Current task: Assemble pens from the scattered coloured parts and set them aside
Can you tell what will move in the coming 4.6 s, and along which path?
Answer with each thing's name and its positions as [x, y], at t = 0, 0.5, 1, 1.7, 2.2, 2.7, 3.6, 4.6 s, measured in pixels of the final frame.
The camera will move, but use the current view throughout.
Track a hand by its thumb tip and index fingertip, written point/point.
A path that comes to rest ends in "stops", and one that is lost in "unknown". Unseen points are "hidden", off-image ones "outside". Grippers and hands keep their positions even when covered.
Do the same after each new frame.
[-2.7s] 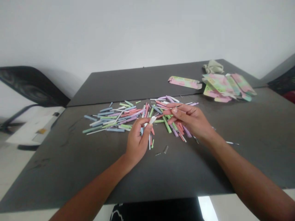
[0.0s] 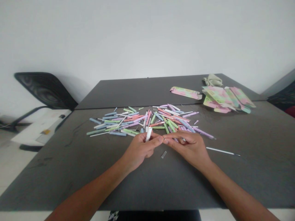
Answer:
white pen barrel: [148, 135] [150, 137] [163, 155] [150, 146] [158, 154] [162, 160] [153, 145] [160, 155]
white ink refill: [184, 139] [189, 140] [194, 148] [195, 145] [191, 134] [182, 141] [154, 134] [165, 144]
small metal spring: [164, 139] [167, 139] [170, 149] [175, 154] [178, 157] hidden hidden [174, 132]
left hand: [164, 137]/[161, 143] [164, 139]/[163, 145] [162, 153]/[156, 168] [168, 149]/[169, 154] [178, 156]/[174, 163] [179, 160]/[175, 169] [167, 143]/[166, 152] [161, 146]/[158, 165]
right hand: [165, 140]/[163, 137] [170, 138]/[168, 138] [172, 149]/[171, 152] [173, 150]/[168, 144] [199, 122]/[189, 126] [189, 135]/[182, 137] [166, 147]/[161, 129] [172, 131]/[172, 134]

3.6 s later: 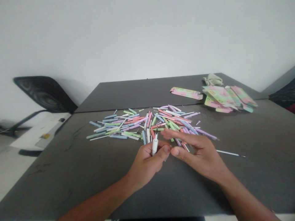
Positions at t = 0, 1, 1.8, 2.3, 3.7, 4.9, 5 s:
white pen barrel: [154, 148] [163, 159] [165, 158] [166, 157] [168, 155] stops
white ink refill: [156, 137] [167, 147] [170, 149] [170, 148] [172, 148] stops
left hand: [169, 146]/[168, 155] [163, 150]/[160, 169] [164, 152]/[162, 174] [164, 150]/[161, 173] stops
right hand: [168, 151]/[162, 132] [175, 134]/[175, 137] [178, 134]/[174, 134] [178, 133]/[174, 133] [180, 134]/[176, 134] stops

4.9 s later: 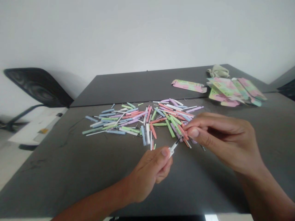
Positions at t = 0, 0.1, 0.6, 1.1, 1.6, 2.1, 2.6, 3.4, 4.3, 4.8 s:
white pen barrel: [170, 153] [170, 153] [170, 152] [170, 153] [172, 153] [171, 150] [172, 151] [174, 152] [173, 151] [157, 148]
white ink refill: [174, 145] [174, 145] [174, 144] [175, 145] [176, 145] [175, 142] [176, 143] [177, 144] [176, 146] [159, 134]
small metal spring: [181, 136] [181, 136] [180, 135] [183, 134] [183, 130] [184, 129] [183, 128] [182, 134] [178, 139] [160, 126]
left hand: [167, 147]/[162, 171] [167, 147]/[162, 171] [169, 147]/[163, 170] [168, 147]/[163, 171] [169, 146]/[163, 173] [166, 144]/[163, 173] [167, 145]/[163, 173] [170, 146]/[165, 173] [169, 148]/[168, 172] [157, 139]/[158, 161]
right hand: [186, 131]/[182, 131] [185, 131]/[181, 131] [184, 134]/[181, 133] [184, 129]/[183, 132] [183, 126]/[178, 129] [183, 125]/[192, 141] [183, 125]/[192, 141] [185, 130]/[183, 130] [174, 142]/[173, 141] [203, 130]/[200, 125]

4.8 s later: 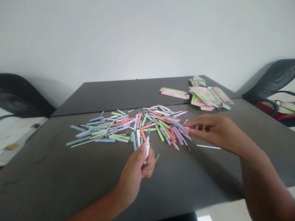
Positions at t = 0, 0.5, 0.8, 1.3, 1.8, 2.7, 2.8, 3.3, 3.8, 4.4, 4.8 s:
white pen barrel: [146, 152] [140, 147] [139, 147] [137, 146] [108, 129] [105, 125] [105, 125] [106, 124] [106, 124] [107, 121] [115, 126]
white ink refill: [148, 139] [140, 135] [139, 134] [138, 133] [104, 115] [101, 111] [101, 111] [103, 110] [103, 110] [103, 108] [115, 109]
small metal spring: [149, 131] hidden hidden hidden [102, 107] [100, 103] [99, 103] [101, 103] [100, 102] [100, 101] [115, 104]
white pen barrel with clear clip: [138, 138] [138, 138] [138, 138] [138, 138] [138, 138] [138, 138] [138, 138] [136, 143] [135, 147] [132, 148] [143, 137]
left hand: [146, 143]/[148, 164] [139, 137]/[143, 158] [138, 136]/[143, 157] [137, 136]/[141, 157] [107, 116]/[114, 140] [102, 112]/[109, 135] [102, 112]/[109, 135] [102, 111]/[109, 134] [102, 110]/[109, 133] [103, 112]/[106, 132] [118, 120]/[113, 130]
right hand: [186, 132]/[183, 128] [204, 145]/[197, 140] [193, 137]/[189, 136] [187, 133]/[184, 133] [158, 134]/[154, 133] [137, 140]/[135, 134] [137, 143]/[134, 134] [138, 146]/[136, 133] [137, 147]/[132, 141] [135, 147]/[133, 147] [142, 139]/[143, 138]

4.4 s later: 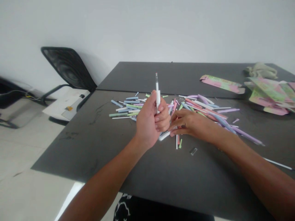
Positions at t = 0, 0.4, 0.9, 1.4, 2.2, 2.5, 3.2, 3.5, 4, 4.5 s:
white pen barrel: [158, 101] [168, 108] [175, 114] [189, 122] [208, 155] [208, 156] [208, 155] [207, 155] [205, 151] [205, 146]
white ink refill: [157, 86] [173, 89] [180, 92] [195, 101] [217, 132] [216, 133] [215, 133] [215, 133] [212, 132] hidden
small metal spring: [157, 77] [174, 82] [182, 86] [198, 93] [222, 125] [220, 126] [219, 126] [219, 126] hidden hidden
white pen barrel with clear clip: [166, 134] [181, 127] [195, 117] [200, 115] [210, 112] [216, 110] [226, 107] [226, 107] [218, 114] [223, 116]
left hand: [152, 91]/[159, 112] [167, 102]/[172, 111] [176, 104]/[185, 113] [192, 112]/[197, 125] [209, 141]/[215, 159] [209, 143]/[214, 161] [212, 143]/[212, 161] [210, 143]/[211, 160] [210, 139]/[209, 156] [214, 138]/[209, 153]
right hand: [170, 135]/[167, 133] [184, 129]/[182, 128] [200, 116]/[196, 127] [209, 113]/[201, 114] [221, 110]/[224, 112] [229, 108]/[231, 112] [239, 105]/[230, 115] [239, 105]/[232, 117] [235, 112]/[212, 119] [234, 117]/[216, 117]

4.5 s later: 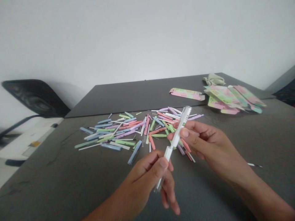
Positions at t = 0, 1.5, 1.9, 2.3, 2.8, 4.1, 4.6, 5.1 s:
white pen barrel: [164, 167] [167, 161] [166, 161] [167, 160] [171, 160] [123, 124] [123, 121] [121, 120]
white ink refill: hidden hidden hidden hidden [175, 151] [118, 111] stops
white pen barrel with clear clip: [181, 127] [191, 134] [195, 136] [199, 135] hidden [157, 151] stops
left hand: [167, 157]/[170, 173] [170, 162]/[172, 170] [169, 163]/[172, 170] [170, 163]/[173, 168] [173, 165]/[177, 169] [125, 124]/[132, 130] [126, 122]/[132, 127] [123, 121]/[130, 128]
right hand: [177, 132]/[169, 132] [176, 148]/[177, 141] [177, 150]/[177, 142] [186, 142]/[175, 134] [188, 139]/[186, 133] [161, 151]/[157, 152] [174, 139]/[168, 134] [177, 112]/[176, 109]

